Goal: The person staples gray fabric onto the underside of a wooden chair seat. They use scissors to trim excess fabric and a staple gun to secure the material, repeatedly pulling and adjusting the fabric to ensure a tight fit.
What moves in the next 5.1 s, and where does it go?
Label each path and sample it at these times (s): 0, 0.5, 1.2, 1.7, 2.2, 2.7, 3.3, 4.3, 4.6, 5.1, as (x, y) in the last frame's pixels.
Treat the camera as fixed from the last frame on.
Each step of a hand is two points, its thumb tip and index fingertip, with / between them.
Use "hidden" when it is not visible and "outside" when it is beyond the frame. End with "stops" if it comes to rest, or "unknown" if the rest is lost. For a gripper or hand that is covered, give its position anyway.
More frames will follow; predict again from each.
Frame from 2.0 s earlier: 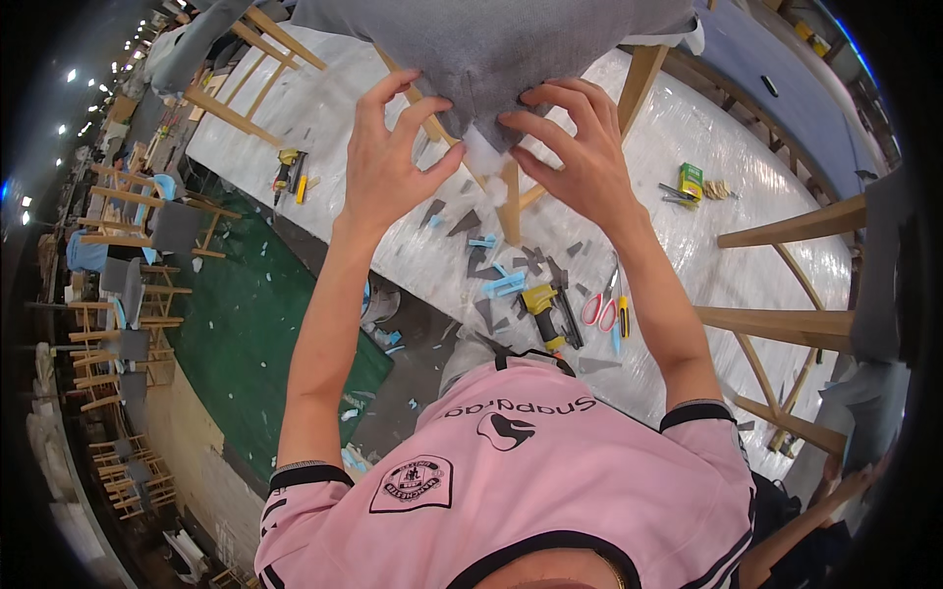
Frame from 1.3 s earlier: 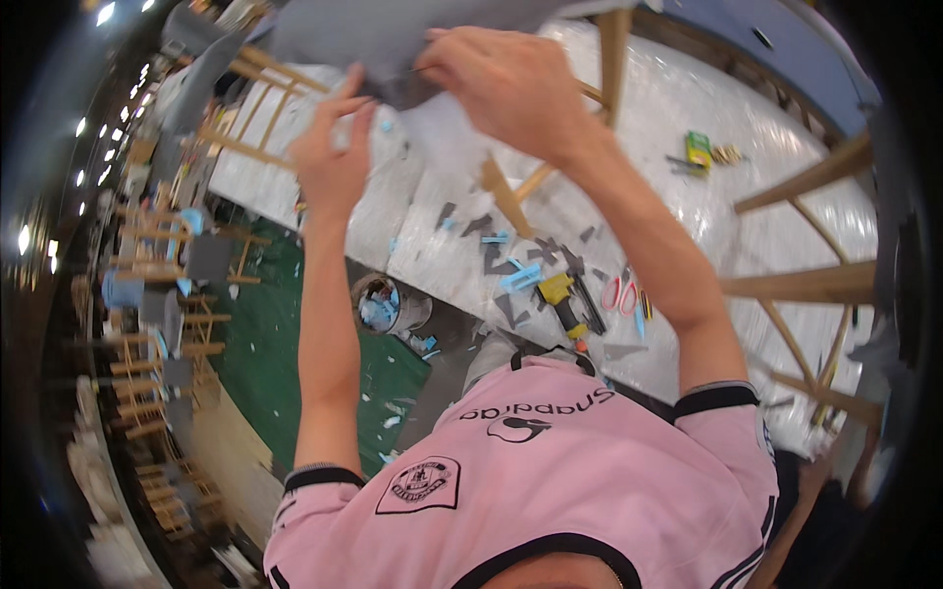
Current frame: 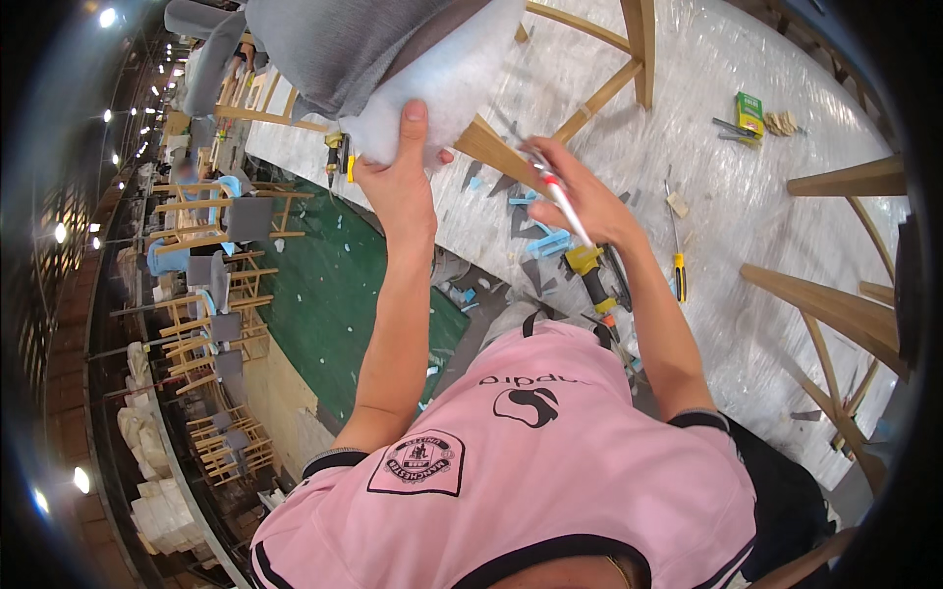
red and white scissors: (550, 181) (482, 143) (583, 103) (419, 78) (444, 34) (393, 56) (408, 66) (584, 173) (623, 286) (641, 446)
white batting piece: (413, 110) (397, 118) (352, 153) (405, 129) (414, 124) (429, 122) (428, 134) (475, 179) (581, 276) hidden
left hand: (414, 100)/(410, 100) (417, 107)/(417, 115) (339, 140)/(366, 112) (415, 108)/(405, 96) (401, 115)/(417, 99) (420, 109)/(439, 104) (423, 119)/(444, 113) (492, 170)/(491, 164) (589, 276)/(572, 269) (414, 126)/(472, 129)
right hand: (523, 218)/(531, 149) (459, 182)/(469, 120) (524, 100)/(536, 95) (518, 81)/(494, 25) (531, 57)/(493, 22) (501, 72)/(488, 33) (488, 91)/(486, 42) (562, 192)/(561, 150) (597, 285)/(619, 256) (644, 426)/(652, 434)

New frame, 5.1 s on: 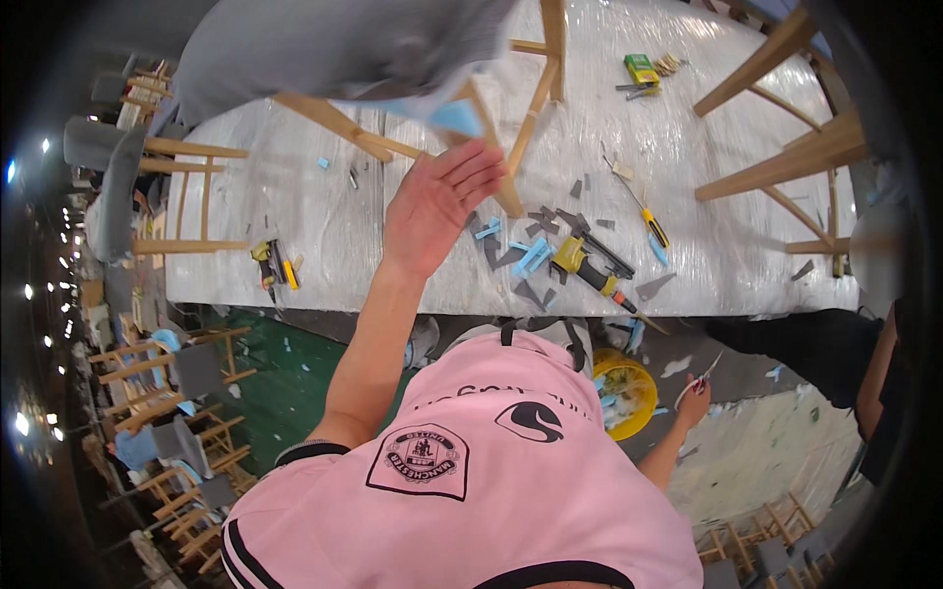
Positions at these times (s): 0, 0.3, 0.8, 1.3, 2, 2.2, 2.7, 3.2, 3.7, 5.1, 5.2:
red and white scissors: (698, 386) (700, 264) (602, 179) (532, 147) (579, 188) (568, 203) (439, 202) (492, 243) (617, 265) hidden hidden
gray fabric seat cover: (346, 47) (346, 47) (346, 47) (346, 47) (346, 47) (346, 47) (346, 47) (346, 47) (346, 47) outside outside
blue foam strip: (442, 115) (449, 107) (455, 97) (449, 89) (459, 102) (464, 90) (465, 92) (462, 96) hidden hidden hidden
left hand: (415, 152)/(477, 140) (397, 113)/(439, 110) (439, 111)/(465, 122) (454, 105)/(476, 127) (445, 124)/(469, 127) (392, 95)/(419, 85) (398, 97)/(420, 95) (430, 110)/(462, 125) (558, 260)/(560, 262) outside outside
right hand: (693, 367)/(702, 370) (676, 249)/(687, 223) (585, 215)/(627, 151) (535, 182)/(578, 110) (567, 208)/(612, 142) (554, 247)/(596, 165) (418, 192)/(454, 153) (459, 230)/(484, 203) (624, 246)/(632, 230) outside outside

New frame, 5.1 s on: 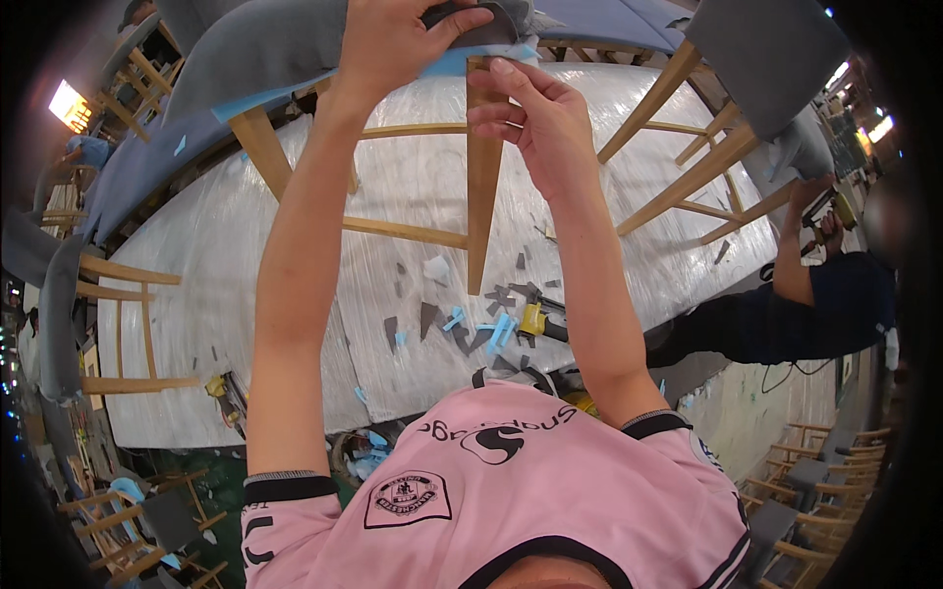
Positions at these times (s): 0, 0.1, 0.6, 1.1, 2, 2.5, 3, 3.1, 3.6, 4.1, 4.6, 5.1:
gray fabric seat cover: (317, 37) (308, 38) (291, 53) (295, 36) (303, 39) (300, 43) (300, 42) (295, 40) (311, 38) (319, 29) (338, 8) outside
left hand: (487, 16)/(462, 3) (487, 19)/(462, 6) (492, 9)/outside (488, 3)/outside (494, 6)/outside outside (490, 4)/outside (488, 5)/outside (500, 27)/(487, 15) (507, 16)/(489, 8) (500, 12)/(483, 2) (492, 7)/(475, 1)
right hand: (501, 61)/(484, 68) (504, 49)/(483, 66) (498, 36)/(489, 58) (492, 40)/(488, 57) (484, 35)/(480, 46) (482, 38)/(483, 53) (480, 42)/(484, 56) (509, 42)/(504, 64) (534, 34)/(508, 69) (500, 39)/(500, 54) (576, 12)/(564, 27) (501, 22)/(487, 51)

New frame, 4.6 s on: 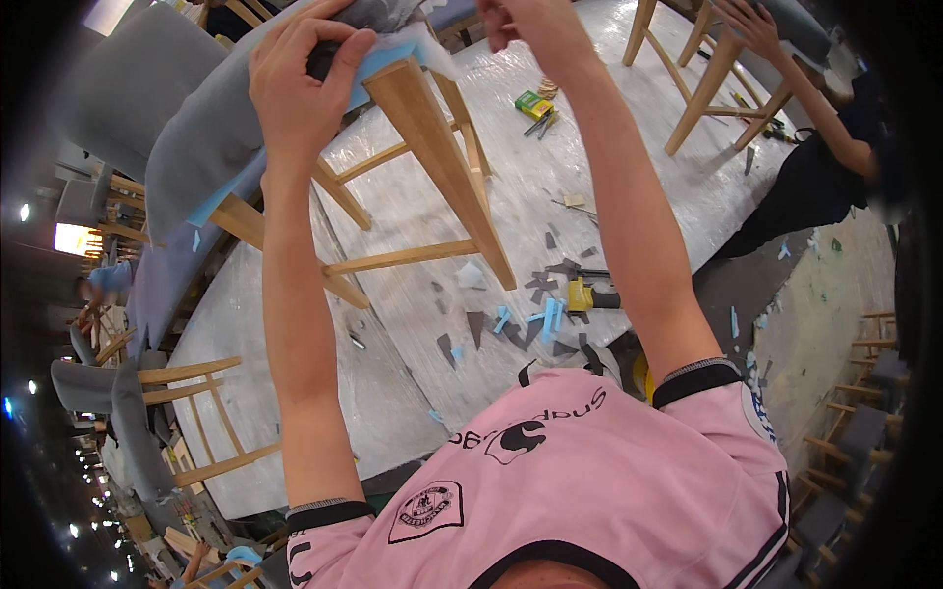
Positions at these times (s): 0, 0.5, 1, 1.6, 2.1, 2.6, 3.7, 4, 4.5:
gray fabric seat cover: (228, 118) (219, 105) (212, 126) (233, 105) (278, 200) (412, 224) stops
left hand: (375, 34)/(355, 33) (365, 33)/(347, 36) (362, 19)/(342, 26) (372, 37)/(357, 43) (421, 212)/(399, 201) (394, 300)/(381, 278) (451, 226)/(454, 228) (440, 229)/(451, 227) (444, 241)/(458, 251)
right hand: outside/(459, 7) (378, 45)/(392, 74) (403, 96)/(411, 107) (482, 106)/(499, 134) (460, 122)/(474, 179) (470, 245)/(459, 237) (489, 243)/(477, 236) (482, 243)/(475, 237) (447, 218)/(459, 224)

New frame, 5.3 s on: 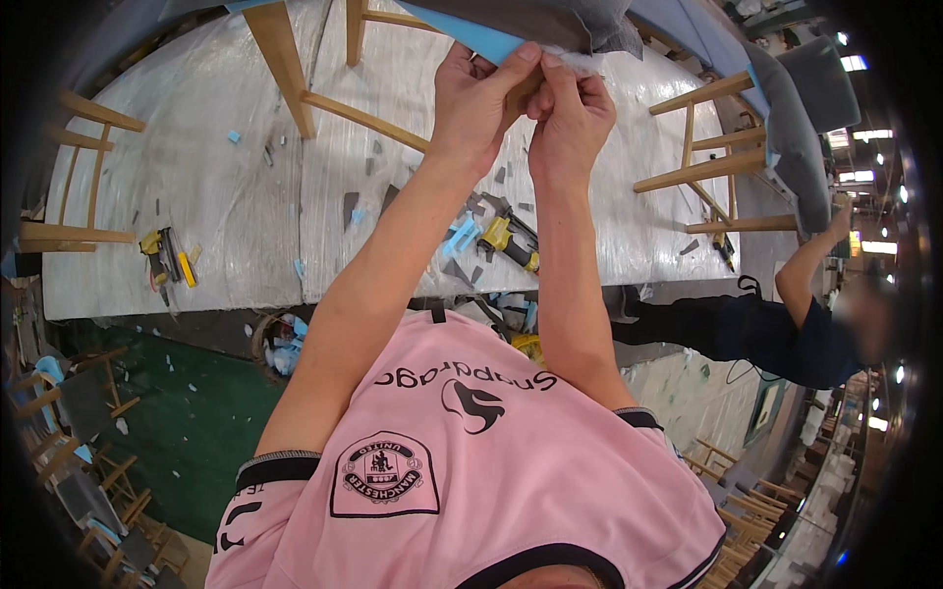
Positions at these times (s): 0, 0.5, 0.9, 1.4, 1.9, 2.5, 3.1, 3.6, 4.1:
gray fabric seat cover: (530, 21) (530, 21) outside outside outside outside outside outside outside
left hand: (533, 49)/(520, 33) (548, 71)/(516, 56) (586, 54)/(612, 25) (580, 28)/(568, 10) (559, 66)/(533, 74) (527, 59)/(516, 76) (573, 36)/outside (567, 42)/outside (548, 19)/(579, 21)
right hand: (549, 57)/(550, 73) (593, 72)/(566, 74) (569, 63)/(542, 57) (603, 47)/(555, 37) (581, 51)/(557, 65) (563, 55)/(542, 71) (578, 39)/(531, 49) (556, 56)/(518, 56) (579, 73)/(558, 65)

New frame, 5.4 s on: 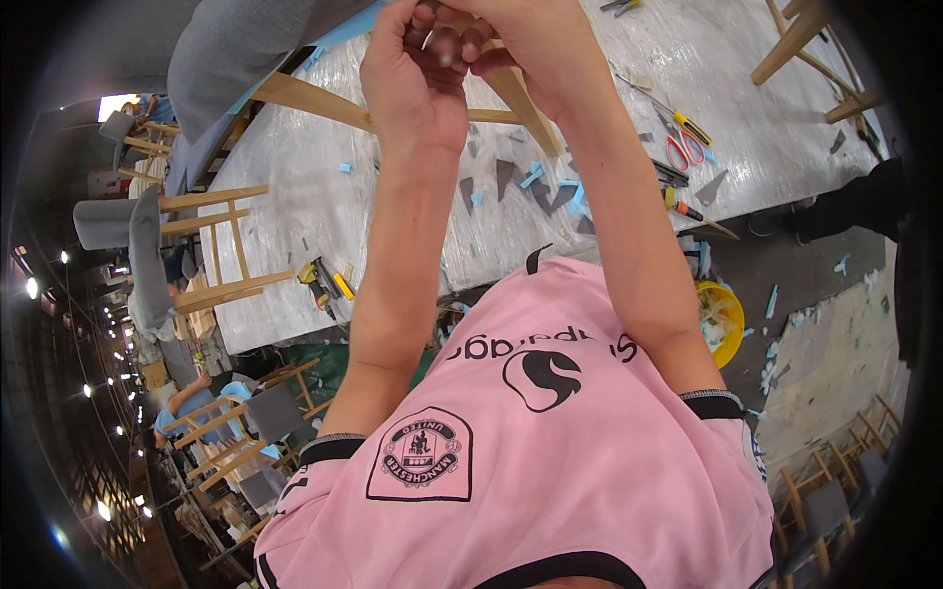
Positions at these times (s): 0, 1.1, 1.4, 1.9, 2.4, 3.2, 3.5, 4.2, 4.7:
gray fabric seat cover: (250, 44) (250, 44) (246, 23) (231, 22) outside outside outside outside outside
left hand: (397, 2)/(416, 16) (410, 16)/(417, 18) outside outside outside outside outside (427, 37)/(418, 10) outside
right hand: outside/(429, 8) outside/(428, 0) outside/(434, 5) outside outside/(479, 12) outside outside/(430, 7) outside/(488, 20) outside

